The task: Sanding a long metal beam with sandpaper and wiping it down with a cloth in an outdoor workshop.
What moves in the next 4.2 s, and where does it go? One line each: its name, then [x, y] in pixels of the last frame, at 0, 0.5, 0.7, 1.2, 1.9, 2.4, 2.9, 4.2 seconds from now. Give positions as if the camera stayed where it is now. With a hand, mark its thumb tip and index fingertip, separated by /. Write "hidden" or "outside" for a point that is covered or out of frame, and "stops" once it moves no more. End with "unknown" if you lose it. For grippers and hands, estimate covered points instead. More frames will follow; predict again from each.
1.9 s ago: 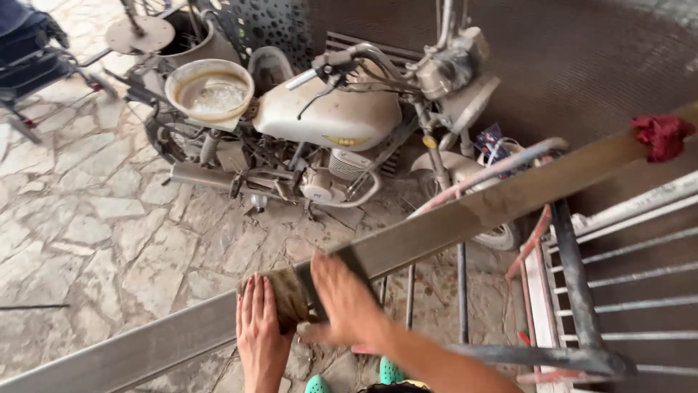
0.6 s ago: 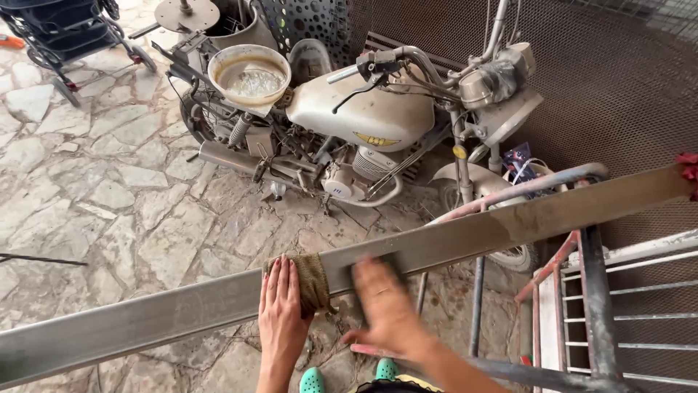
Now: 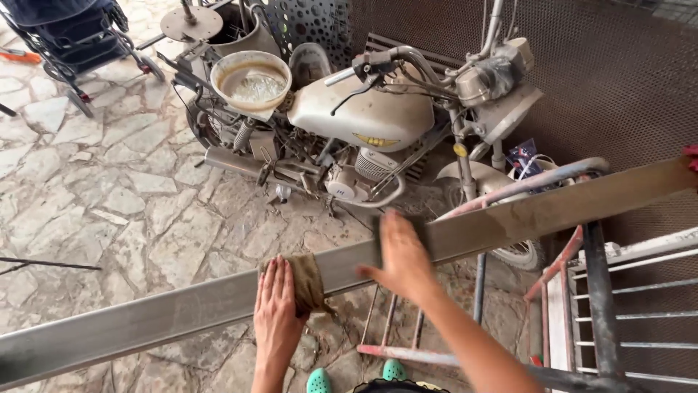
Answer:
black sandpaper sheet: [400, 240] [355, 272] [419, 259] [417, 233] [426, 259] [432, 247] [380, 240] [406, 240]
left hand: [311, 310]/[284, 262] [307, 313]/[282, 262] [306, 311]/[282, 263] [307, 311]/[281, 263] [326, 321]/[283, 261] [480, 253]/[440, 210] [421, 245]/[381, 209] [454, 223]/[405, 204]
right hand: [351, 277]/[378, 219] [318, 328]/[340, 254] [375, 300]/[404, 238] [374, 264]/[399, 210] [386, 296]/[407, 235] [524, 328]/[529, 298] [657, 368]/[650, 320] unknown

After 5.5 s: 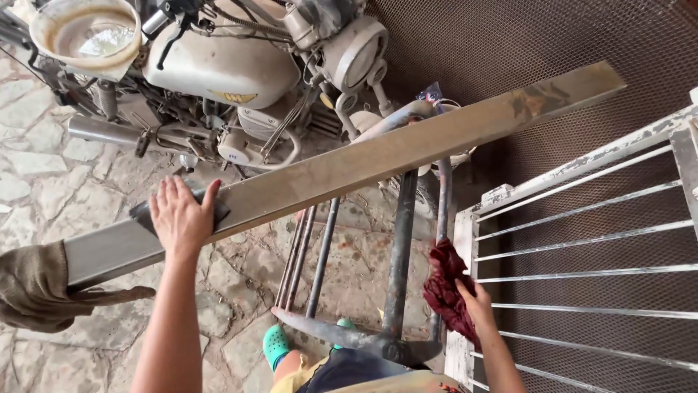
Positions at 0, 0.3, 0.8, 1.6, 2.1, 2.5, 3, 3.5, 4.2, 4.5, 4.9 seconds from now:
black sandpaper sheet: [180, 213] [185, 212] [185, 211] [262, 202] [230, 202] [204, 210] [193, 222] [233, 201] [122, 237] [171, 208] [162, 223]
olive-brown cloth: [35, 287] [35, 287] [35, 287] [35, 287] [35, 287] [34, 298] [90, 279] [88, 277] [86, 278] [83, 278] [89, 278]
dark red rag: [450, 293] [436, 277] [447, 289] [434, 291] [420, 289] stops
left hand: [217, 182]/[174, 175] [226, 181]/[184, 180] [225, 181]/[185, 180] [308, 190]/[255, 164] [207, 167]/[202, 151] [58, 246]/[50, 230] [72, 244]/[62, 232] [67, 243]/[70, 252] [57, 245]/[66, 254] stops
right hand: [455, 283]/[462, 277] [455, 300]/[455, 256] [477, 308]/[466, 278] [424, 292]/[457, 280] [409, 248]/[435, 216] [202, 214]/[198, 179] [163, 230]/[179, 197] [188, 189]/[242, 167] [89, 238]/[131, 195] [152, 214]/[171, 174] [136, 213]/[173, 172]

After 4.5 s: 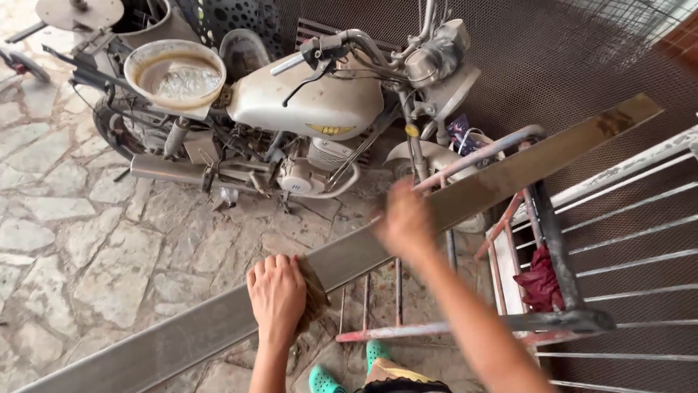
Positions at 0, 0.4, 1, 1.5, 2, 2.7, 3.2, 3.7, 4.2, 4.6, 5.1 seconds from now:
black sandpaper sheet: [404, 216] [392, 231] [420, 205] [385, 227] [394, 246] [400, 226] [396, 238] [418, 198] [354, 235] [347, 253] [390, 250]
left hand: [293, 259]/[288, 271] [293, 260]/[289, 270] [291, 260]/[287, 259] [289, 259]/[284, 256] [284, 259]/[283, 262] [283, 254]/[281, 258] [281, 261]/[280, 268] stops
right hand: [387, 223]/[396, 188] [367, 224]/[394, 186] [389, 219]/[406, 177] [355, 247]/[370, 194] [363, 261]/[375, 209] [377, 243]/[387, 197] [379, 264]/[384, 213] [390, 226]/[406, 184] [338, 257]/[339, 212] [327, 280]/[326, 226] [367, 284]/[370, 225]

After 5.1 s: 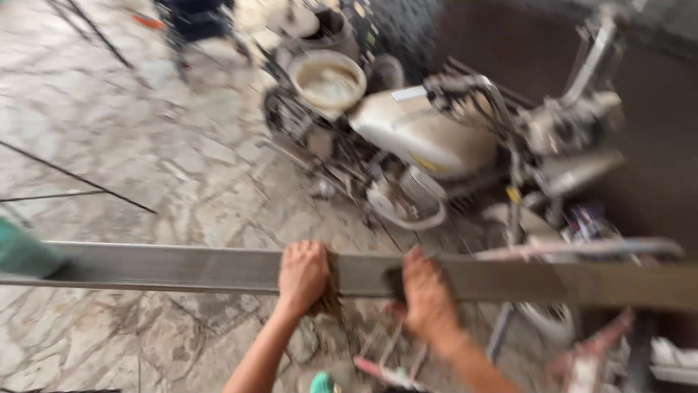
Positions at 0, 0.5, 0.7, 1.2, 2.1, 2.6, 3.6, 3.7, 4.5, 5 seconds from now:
black sandpaper sheet: [417, 286] [397, 285] [483, 283] [472, 262] [426, 291] [465, 293] [420, 268] [420, 289] [458, 285] [541, 288]
left hand: [321, 251]/[320, 257] [325, 249]/[321, 251] [324, 249]/[321, 244] stops
right hand: [381, 305]/[409, 254] [369, 321]/[383, 266] [421, 298]/[465, 255] [406, 277]/[464, 243] [383, 315]/[428, 262] [399, 316]/[453, 260] [377, 291]/[426, 241] [377, 319]/[425, 260] [416, 319]/[464, 262] [477, 304]/[524, 259]

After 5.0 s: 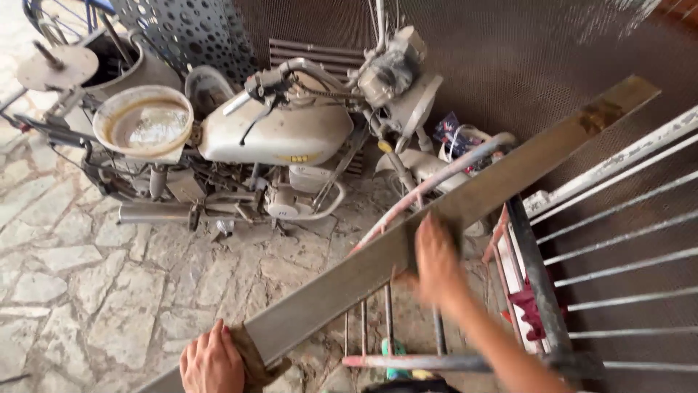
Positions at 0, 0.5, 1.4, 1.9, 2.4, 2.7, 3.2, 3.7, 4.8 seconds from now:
black sandpaper sheet: [433, 242] [413, 238] [331, 311] [325, 296] [416, 254] [373, 299] [426, 267] [376, 300] [301, 338]
olive-brown cloth: [248, 359] [245, 365] [247, 366] [247, 365] [248, 366] [245, 366] [247, 366] [247, 364] [233, 368]
left hand: [223, 333]/[218, 321] [224, 332]/[218, 320] [226, 335]/[217, 323] [227, 335]/[221, 322] [226, 335]/[221, 326] [227, 334]/[219, 322] [224, 335]/[216, 321] [224, 336]/[216, 322] outside/[199, 346]
right hand: [393, 287]/[408, 225] [378, 271]/[396, 225] [300, 356]/[328, 293] [302, 355]/[310, 284] [372, 279]/[385, 240] [336, 344]/[358, 281] [379, 300]/[414, 245] [362, 342]/[364, 274] [290, 392]/[295, 315]

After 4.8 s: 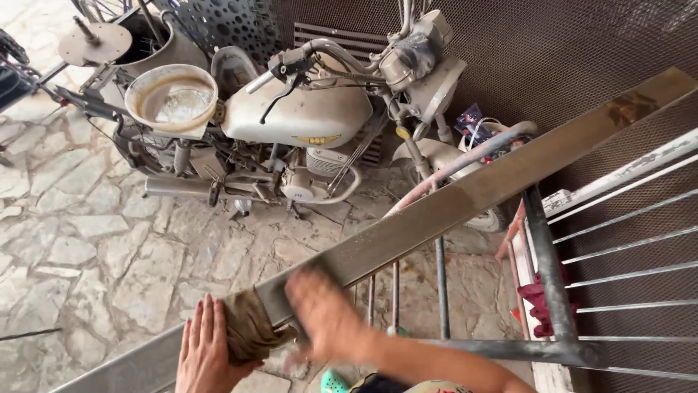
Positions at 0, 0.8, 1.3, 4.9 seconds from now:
black sandpaper sheet: [311, 297] [322, 303] [352, 262] outside
left hand: [266, 368]/[217, 302] [266, 355]/[218, 298] [265, 353]/[220, 297] unknown
right hand: [298, 344]/[306, 277] [292, 334]/[313, 283] [311, 301]/[332, 261] outside

